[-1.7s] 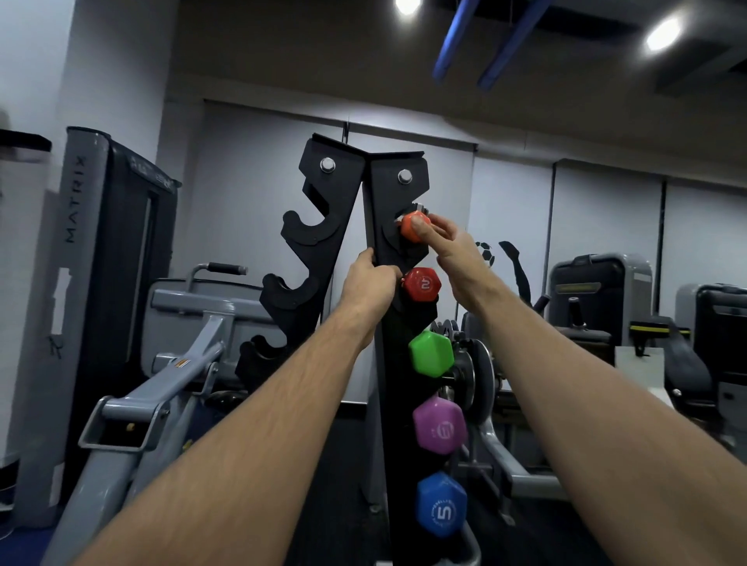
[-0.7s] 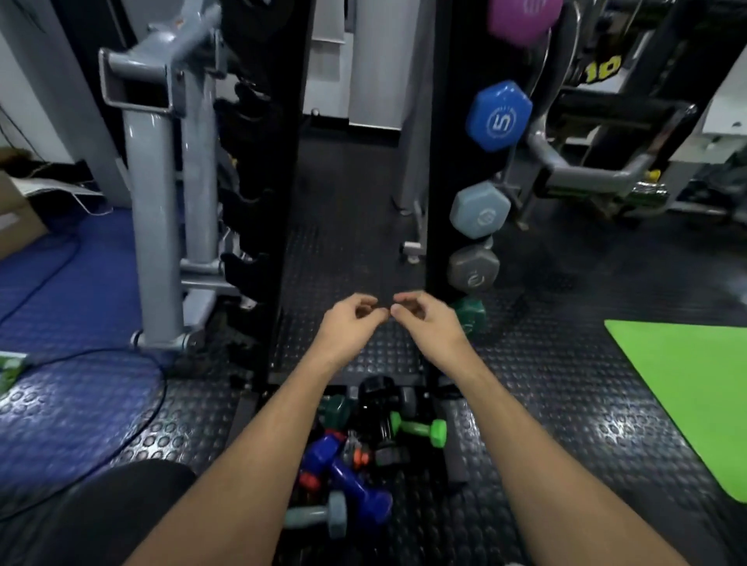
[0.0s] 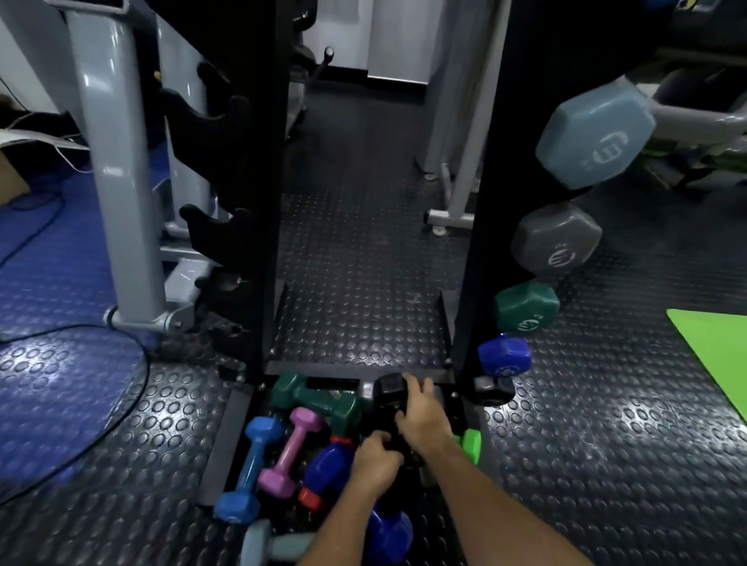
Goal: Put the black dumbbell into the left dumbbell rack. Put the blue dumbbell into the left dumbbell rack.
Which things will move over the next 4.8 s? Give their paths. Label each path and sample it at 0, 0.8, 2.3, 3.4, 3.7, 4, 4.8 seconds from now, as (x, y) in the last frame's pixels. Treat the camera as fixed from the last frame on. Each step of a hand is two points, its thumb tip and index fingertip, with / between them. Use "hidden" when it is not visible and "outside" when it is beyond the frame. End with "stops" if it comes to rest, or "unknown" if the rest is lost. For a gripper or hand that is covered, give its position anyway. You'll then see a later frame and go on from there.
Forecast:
black dumbbell: (391, 406) (394, 419) (214, 408) (211, 347) (217, 357) (224, 362) (228, 374)
left hand: (401, 463)/(393, 441) (414, 436)/(407, 437) (213, 385)/(221, 394) (212, 329)/(218, 338) (228, 325)/(232, 332) (229, 335)/(237, 336) (270, 393)/(269, 388)
right hand: (401, 414)/(404, 377) (386, 422)/(397, 388) (222, 431)/(242, 423) (199, 375)/(209, 380) (210, 370)/(216, 374) (220, 372)/(223, 382) (337, 413)/(357, 390)

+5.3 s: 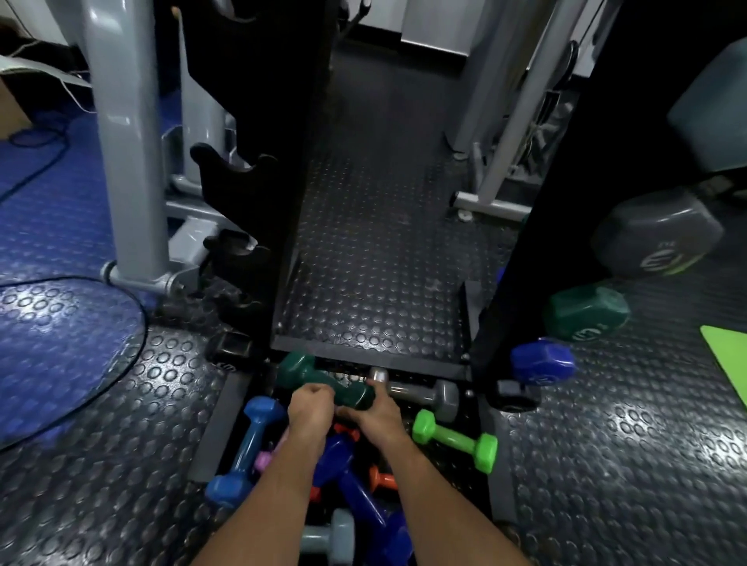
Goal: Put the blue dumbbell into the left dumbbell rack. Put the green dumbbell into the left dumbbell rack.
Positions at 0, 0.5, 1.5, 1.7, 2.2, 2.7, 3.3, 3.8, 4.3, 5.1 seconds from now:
dark blue dumbbell: (362, 502) (362, 508) (355, 442) (338, 420) (253, 424) (183, 371) (186, 291) (212, 264) (227, 292) (228, 308)
left hand: (330, 396)/(337, 393) (355, 435)/(331, 451) (333, 427)/(298, 407) (307, 431)/(291, 412) (281, 384)/(282, 380) (184, 341)/(190, 345) (186, 275)/(184, 277) (222, 256)/(226, 256) (236, 271)/(236, 271) (297, 377)/(304, 373)
right hand: (335, 415)/(362, 383) (346, 450)/(347, 457) (383, 434)/(397, 455) (375, 392)/(394, 398) (241, 359)/(284, 301) (208, 416)/(247, 376) (183, 331)/(221, 331) (195, 293)/(229, 307) (213, 305)/(240, 323) (345, 404)/(368, 377)

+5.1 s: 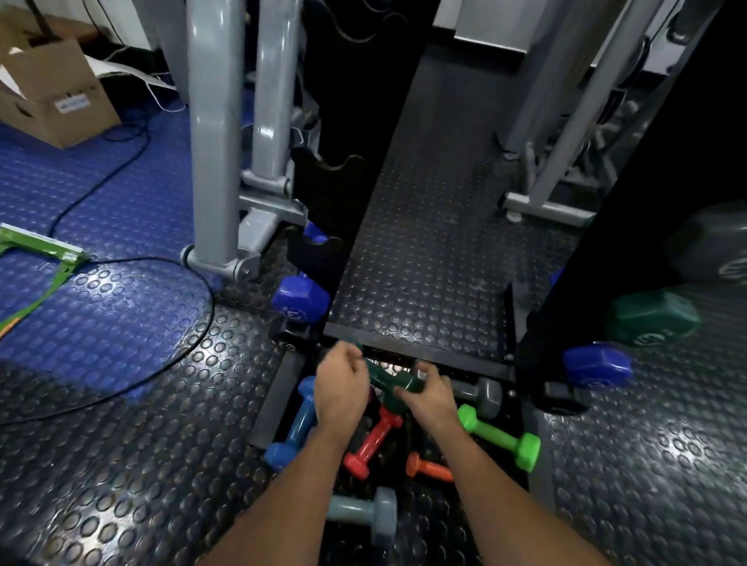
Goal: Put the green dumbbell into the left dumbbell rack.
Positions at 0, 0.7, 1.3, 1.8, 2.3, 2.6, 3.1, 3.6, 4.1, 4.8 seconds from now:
dark green dumbbell: (383, 377) (370, 369) (372, 363) (298, 399) (219, 281) (248, 208) (276, 186) (297, 211) (309, 233) (308, 242)
left hand: (355, 359)/(361, 356) (370, 381)/(375, 386) (363, 365)/(380, 380) (310, 390)/(330, 381) (226, 262)/(230, 274) (269, 194)/(256, 206) (288, 178)/(281, 188) (292, 191)/(302, 195) (307, 208)/(319, 208) (298, 256)/(289, 257)
right hand: (394, 389)/(416, 367) (382, 411)/(402, 378) (365, 385)/(398, 358) (319, 430)/(324, 366) (224, 349)/(281, 287) (229, 261)/(261, 268) (249, 206)/(266, 230) (286, 218)/(287, 240) (307, 235)/(307, 252) (345, 295)/(345, 301)

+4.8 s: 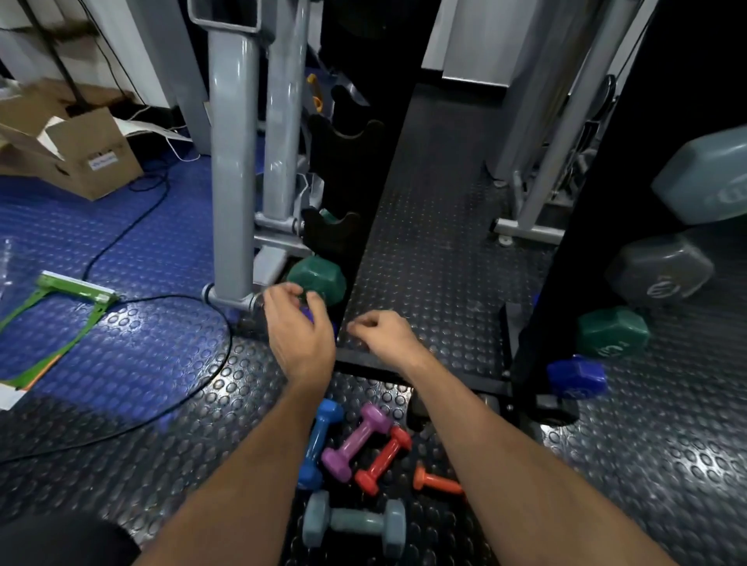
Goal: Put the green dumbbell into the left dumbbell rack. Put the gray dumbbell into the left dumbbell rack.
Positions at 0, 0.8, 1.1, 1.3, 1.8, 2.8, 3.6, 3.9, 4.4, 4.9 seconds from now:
gray dumbbell: (420, 408) (420, 408) (451, 383) (452, 385) (389, 380) (217, 239) (301, 177) (307, 186) (324, 208) (326, 211)
left hand: (308, 294)/(301, 294) (382, 416)/(386, 413) (384, 407)/(386, 409) (382, 408)/(384, 409) (395, 390)/(418, 416) (244, 228)/(248, 238) (305, 162)/(309, 168) (302, 166)/(307, 167) (303, 122)/(322, 149) (314, 117)/(336, 150)
right hand: (349, 324)/(349, 328) (416, 409)/(413, 383) (417, 401)/(415, 387) (425, 420)/(411, 390) (386, 408)/(392, 355) (283, 292)/(305, 223) (305, 211)/(334, 213) (311, 218)/(338, 223) (323, 231)/(361, 213) (323, 228)/(355, 216)

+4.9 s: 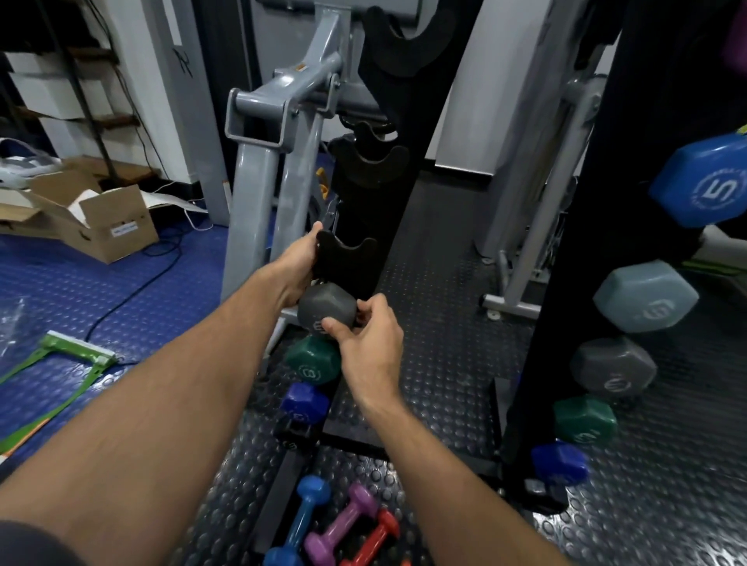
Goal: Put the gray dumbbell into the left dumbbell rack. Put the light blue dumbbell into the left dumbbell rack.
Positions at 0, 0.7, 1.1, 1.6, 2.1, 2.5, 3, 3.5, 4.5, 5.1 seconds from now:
pale light blue dumbbell: outside outside outside outside outside (328, 559) (276, 418) (281, 261) (323, 203) (343, 235)
left hand: (322, 224)/(338, 246) (319, 361)/(316, 352) (331, 491)/(334, 494) (321, 544)/(328, 545) (313, 543)/(318, 549) (306, 545)/outside (248, 402)/(267, 408) (267, 211)/(266, 239) (304, 153)/(319, 184) (319, 158)/(336, 189)
right hand: (323, 318)/(351, 309) (350, 378)/(358, 370) (358, 518)/(364, 513) outside outside outside/(327, 522) (289, 448)/(302, 373) (291, 313)/(325, 252) (315, 230)/(350, 226) (337, 246)/(370, 258)

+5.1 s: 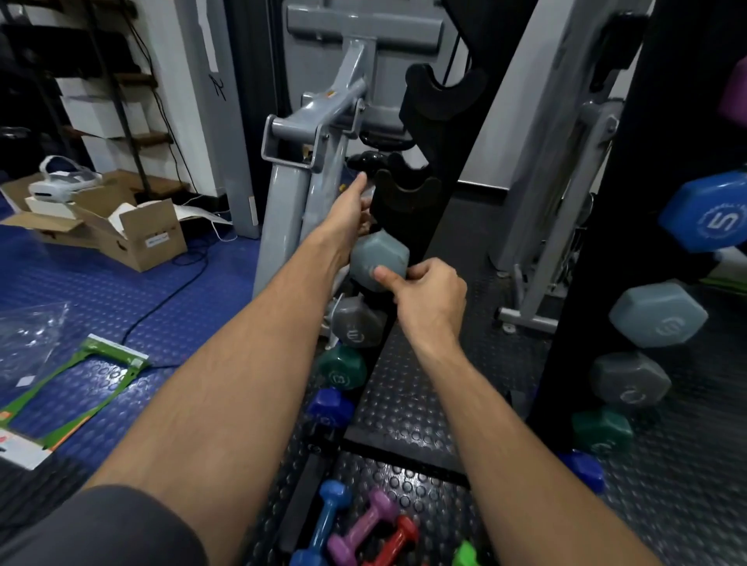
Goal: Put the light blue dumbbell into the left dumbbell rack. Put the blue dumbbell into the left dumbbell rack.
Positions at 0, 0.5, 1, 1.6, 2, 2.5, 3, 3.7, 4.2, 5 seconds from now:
medium blue dumbbell: (322, 528) (322, 528) (322, 528) (322, 528) (339, 513) (342, 505) (359, 491) (305, 437) (251, 242) (400, 94)
left hand: (357, 184)/(372, 213) (367, 210)/(381, 223) (355, 226)/(372, 239) (344, 470)/(341, 461) (337, 536)/(324, 525) (334, 515)/(324, 527) (347, 473)/(358, 487) (308, 384)/(325, 392) (259, 276)/(298, 276) (375, 97)/(400, 127)
right hand: (374, 264)/(403, 275) (376, 265)/(409, 244) (386, 281)/(409, 250) (424, 441)/(425, 436) (389, 507)/(390, 506) (375, 529)/(375, 529) (355, 532)/(358, 495) (355, 436)/(365, 377) (330, 322)/(338, 245) (370, 153)/(417, 168)

